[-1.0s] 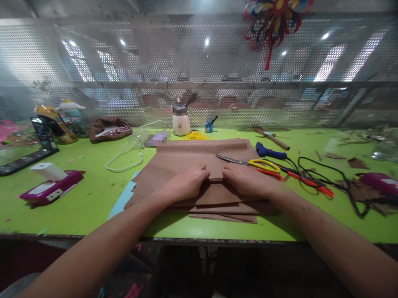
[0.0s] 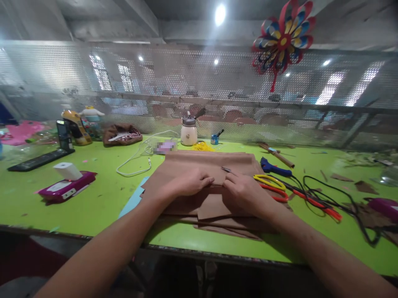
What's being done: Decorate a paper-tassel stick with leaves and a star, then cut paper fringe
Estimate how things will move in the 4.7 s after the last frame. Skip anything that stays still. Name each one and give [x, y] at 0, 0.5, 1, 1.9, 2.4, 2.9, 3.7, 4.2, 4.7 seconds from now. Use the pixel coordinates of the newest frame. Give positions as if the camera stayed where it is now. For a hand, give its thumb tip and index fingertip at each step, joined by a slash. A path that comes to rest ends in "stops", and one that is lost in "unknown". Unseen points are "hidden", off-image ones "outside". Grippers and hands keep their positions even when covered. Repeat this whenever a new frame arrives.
small brown paper sheet: [215, 204] [215, 204] [215, 205] [220, 201] [221, 201] [222, 200] [229, 205] [222, 197] [222, 205]
left hand: [213, 180]/[206, 191] [218, 186]/[212, 196] [218, 188]/[220, 193] [218, 188]/[217, 192] [219, 189]/[220, 190] [216, 185]/[214, 193] [220, 189]/[217, 199] [213, 167]/[215, 174] [217, 190]/[217, 193]
right hand: [230, 189]/[229, 192] [228, 185]/[227, 192] [226, 185]/[228, 195] [230, 185]/[228, 191] [228, 185]/[228, 194] [230, 186]/[227, 191] [234, 200]/[224, 187] [226, 188]/[223, 193] [221, 193]/[220, 194]

